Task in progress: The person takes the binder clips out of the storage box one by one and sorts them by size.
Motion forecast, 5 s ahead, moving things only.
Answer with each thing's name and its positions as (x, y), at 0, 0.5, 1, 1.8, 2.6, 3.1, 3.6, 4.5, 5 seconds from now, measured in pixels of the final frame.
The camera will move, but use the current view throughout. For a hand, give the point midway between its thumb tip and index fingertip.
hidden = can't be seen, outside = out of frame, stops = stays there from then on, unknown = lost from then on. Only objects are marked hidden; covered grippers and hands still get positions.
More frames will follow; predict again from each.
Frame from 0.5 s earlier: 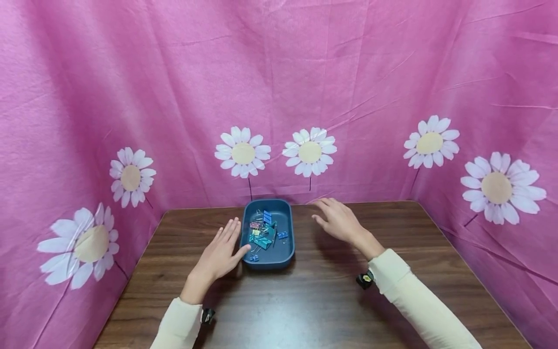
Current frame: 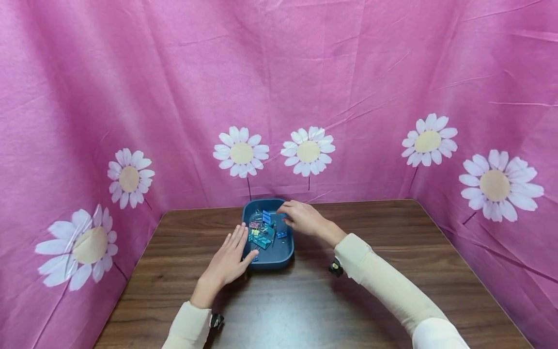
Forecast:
large teal binder clip: (269, 233) (269, 233) (269, 233) (270, 234) (283, 222) (290, 217) (299, 212) (312, 210) (314, 211)
right hand: (285, 220) (277, 232) (278, 232) (277, 231) (290, 221) (300, 214) (311, 211) (323, 206) (327, 208)

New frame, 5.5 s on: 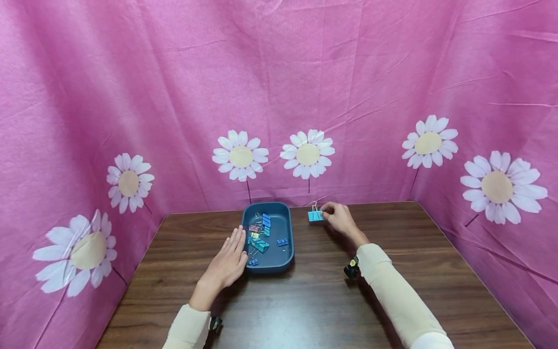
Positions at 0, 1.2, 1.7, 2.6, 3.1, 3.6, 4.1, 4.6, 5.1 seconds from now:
right hand: (328, 213) (329, 216) (331, 209) (292, 215) (264, 230) (259, 251) (266, 251) (269, 247) (265, 241)

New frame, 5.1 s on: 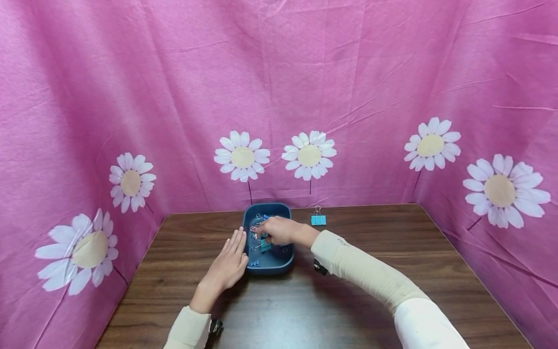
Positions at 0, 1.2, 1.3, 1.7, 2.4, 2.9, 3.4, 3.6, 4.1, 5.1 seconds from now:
large teal binder clip: (265, 244) (270, 234) (271, 232) (277, 227) (291, 221) (301, 219) (313, 218) (318, 218) (328, 216) (336, 215)
right hand: (266, 242) (276, 228) (277, 227) (285, 223) (300, 218) (311, 216) (324, 215) (329, 215) (339, 213) (347, 213)

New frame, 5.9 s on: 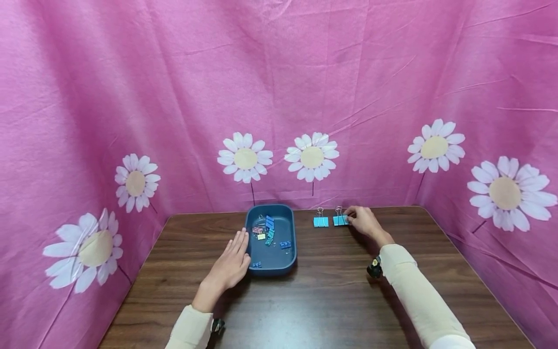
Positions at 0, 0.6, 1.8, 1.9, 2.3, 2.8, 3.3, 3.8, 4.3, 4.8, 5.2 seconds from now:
right hand: (352, 218) (353, 218) (355, 215) (354, 214) (345, 208) (329, 204) (312, 207) (295, 209) (280, 209) (272, 211) (269, 216)

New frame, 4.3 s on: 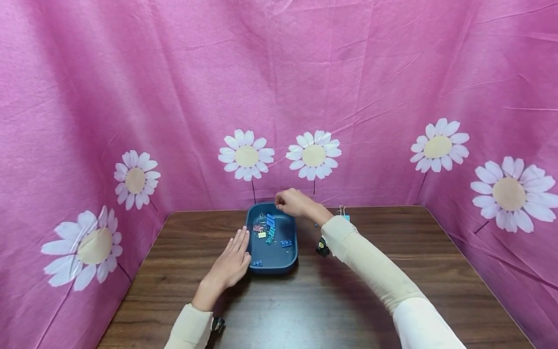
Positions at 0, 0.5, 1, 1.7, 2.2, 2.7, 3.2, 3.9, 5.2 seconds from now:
large blue binder clip: (270, 221) (270, 221) (270, 224) (268, 233) (269, 231) (271, 226) (273, 223) (281, 220) (319, 213)
right hand: (281, 207) (273, 210) (269, 215) (273, 233) (275, 229) (277, 222) (279, 219) (288, 216) (330, 211)

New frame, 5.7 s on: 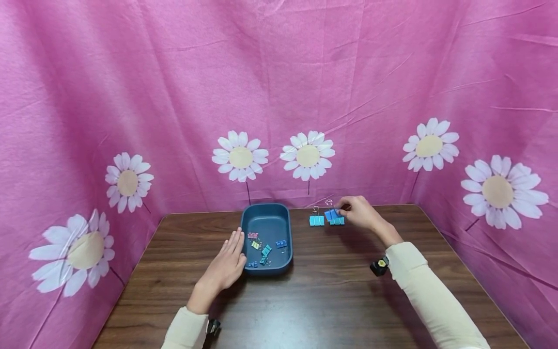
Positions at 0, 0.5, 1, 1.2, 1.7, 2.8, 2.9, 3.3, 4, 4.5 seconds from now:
large blue binder clip: (331, 214) (344, 213) (353, 213) (354, 214) (355, 217) (355, 218) (355, 218) (354, 219) (354, 219) hidden
right hand: (344, 212) (357, 211) (366, 210) (367, 210) (369, 215) (368, 216) (368, 215) (368, 214) (351, 202) (316, 205)

